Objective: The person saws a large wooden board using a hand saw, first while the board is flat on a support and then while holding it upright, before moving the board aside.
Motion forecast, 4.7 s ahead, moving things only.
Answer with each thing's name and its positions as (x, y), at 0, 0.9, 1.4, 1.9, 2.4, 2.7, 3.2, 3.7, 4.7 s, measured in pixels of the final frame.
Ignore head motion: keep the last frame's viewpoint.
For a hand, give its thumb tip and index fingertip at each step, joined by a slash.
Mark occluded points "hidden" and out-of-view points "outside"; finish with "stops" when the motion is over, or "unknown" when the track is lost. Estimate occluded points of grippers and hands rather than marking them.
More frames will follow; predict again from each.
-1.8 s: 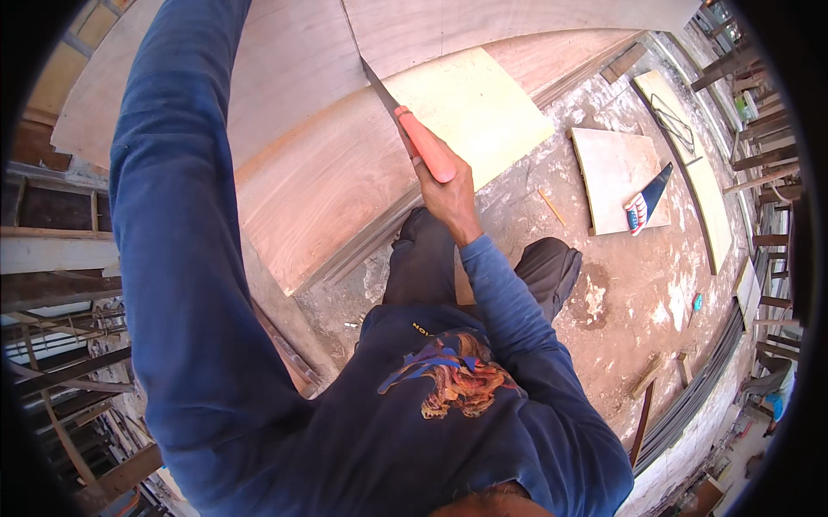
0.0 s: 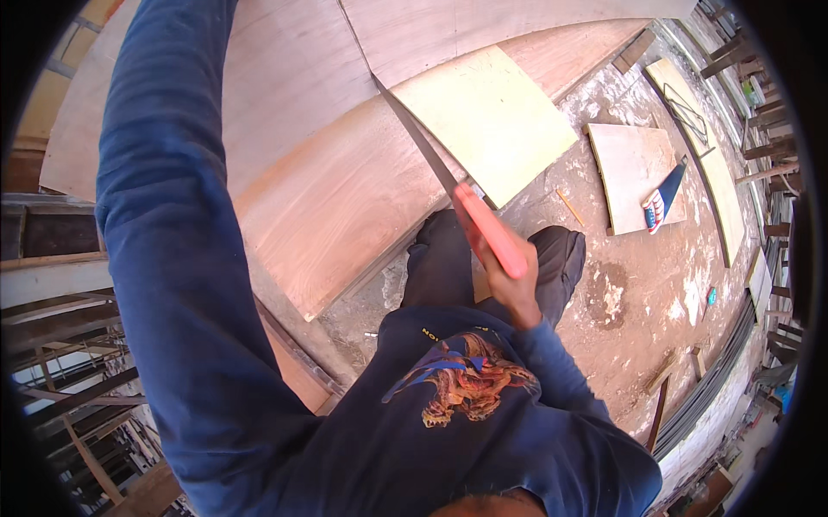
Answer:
hand saw with orange handle: (459, 191) (463, 209) (457, 205) (448, 194) (434, 169) (426, 91) (425, 99) (422, 111) (454, 182)
large plywood sheet with saw cut: (349, 39) (345, 16) (341, 26) (337, 26) (336, 14) outside (377, 2) (358, 8) (356, 25)
right hand: (460, 213)/(461, 179) (481, 245)/(480, 211) (478, 243)/(479, 213) (472, 236)/(469, 197) (460, 208)/(459, 176) (436, 132)/(434, 108) (440, 138)/(439, 113) (448, 157)/(444, 126) (473, 214)/(471, 187)

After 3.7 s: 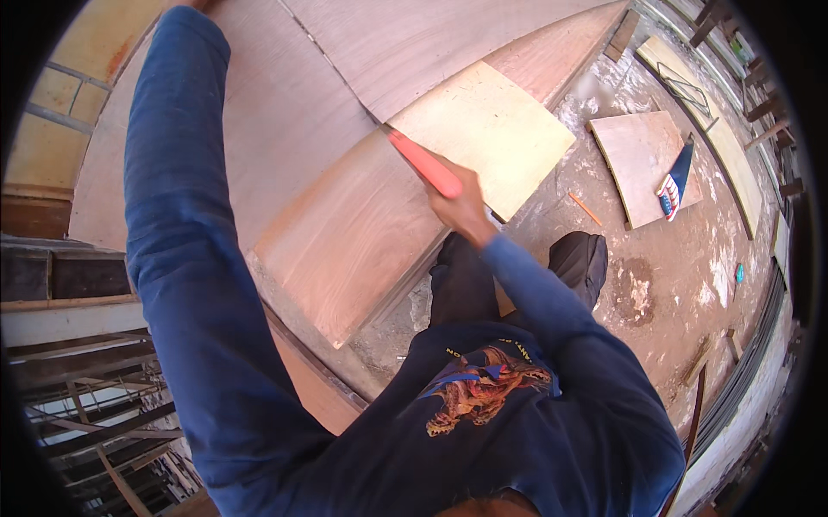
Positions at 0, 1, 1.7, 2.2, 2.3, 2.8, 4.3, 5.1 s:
hand saw with orange handle: (405, 146) (445, 209) (393, 117) (399, 123) (403, 131) (393, 109) (451, 212) (389, 121)
large plywood sheet with saw cut: (330, 58) (331, 75) (354, 27) (377, 13) (380, 17) (348, 28) (324, 65) (342, 31)
right hand: (435, 186)/(427, 157) (467, 236)/(461, 211) (408, 149)/(405, 134) (418, 163)/(411, 143) (411, 160)/(405, 138) (407, 138)/(404, 123) (477, 243)/(470, 213) (403, 150)/(399, 130)

